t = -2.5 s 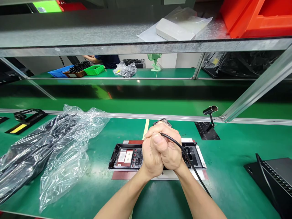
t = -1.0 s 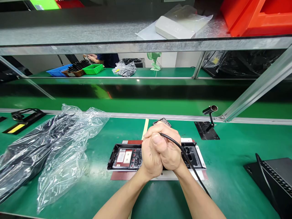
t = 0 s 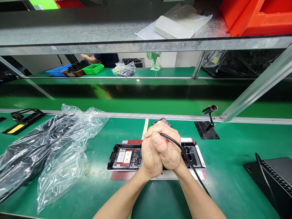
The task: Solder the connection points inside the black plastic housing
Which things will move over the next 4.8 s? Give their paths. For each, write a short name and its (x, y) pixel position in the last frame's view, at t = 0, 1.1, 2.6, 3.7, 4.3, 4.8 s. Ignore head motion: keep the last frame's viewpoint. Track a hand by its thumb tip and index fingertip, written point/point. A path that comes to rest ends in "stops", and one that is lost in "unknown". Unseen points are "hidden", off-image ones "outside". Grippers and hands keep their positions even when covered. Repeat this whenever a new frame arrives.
yellow-handled soldering iron with black cord: (162, 136) (162, 136) (161, 135) (155, 147) (156, 152) (154, 154)
left hand: (161, 137)/(171, 144) (160, 137)/(171, 144) (158, 135)/(164, 145) (138, 141)/(142, 150) (148, 156)/(144, 157) (150, 161)/(145, 156)
right hand: (151, 135)/(146, 139) (151, 135)/(146, 139) (153, 135)/(146, 140) (173, 129)/(156, 141) (172, 133)/(162, 150) (167, 137)/(159, 151)

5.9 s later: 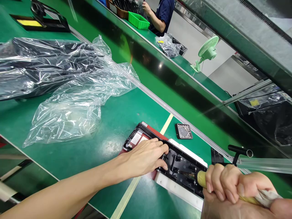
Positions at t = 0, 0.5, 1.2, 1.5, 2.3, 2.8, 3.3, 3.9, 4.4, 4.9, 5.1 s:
right hand: outside/(244, 197) outside/(245, 202) outside/(243, 201) outside/(238, 199) outside/(240, 201) stops

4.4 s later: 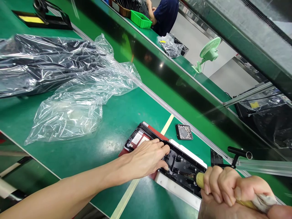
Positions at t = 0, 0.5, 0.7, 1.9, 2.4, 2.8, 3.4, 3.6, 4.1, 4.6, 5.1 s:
yellow-handled soldering iron with black cord: (218, 187) (218, 187) (218, 186) (222, 184) (235, 191) (225, 176) (222, 173) (217, 168) (219, 165) (235, 171) (235, 172)
right hand: outside/(241, 203) outside/(241, 204) outside/(240, 204) (264, 180)/(244, 194) outside/(267, 208) (268, 176)/(249, 187) (258, 168)/(247, 179) (251, 161)/(244, 173) (256, 150)/(238, 165) (264, 152)/(238, 167) (266, 154)/(236, 167)

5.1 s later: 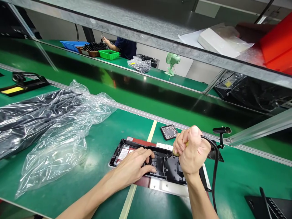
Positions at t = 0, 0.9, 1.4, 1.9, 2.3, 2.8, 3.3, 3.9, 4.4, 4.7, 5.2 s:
yellow-handled soldering iron with black cord: (182, 148) (182, 148) (181, 149) (183, 150) (188, 139) (198, 142) (197, 136) stops
left hand: (155, 168)/(153, 161) (155, 168)/(154, 161) (155, 168)/(153, 161) (159, 154)/(158, 155) (201, 143)/(201, 127) (210, 138)/(210, 141) (200, 134)/(198, 146) (197, 134)/(189, 147) (194, 132)/(190, 144) (194, 132)/(189, 145) (193, 130)/(189, 143)
right hand: (193, 126)/(186, 145) (191, 128)/(185, 145) (192, 129)/(185, 147) (190, 130)/(185, 147) (214, 147)/(178, 139) (208, 147)/(185, 131) (194, 140)/(200, 121) (185, 129)/(183, 129) (186, 129)/(177, 135) (189, 127)/(176, 135) (190, 127)/(178, 136)

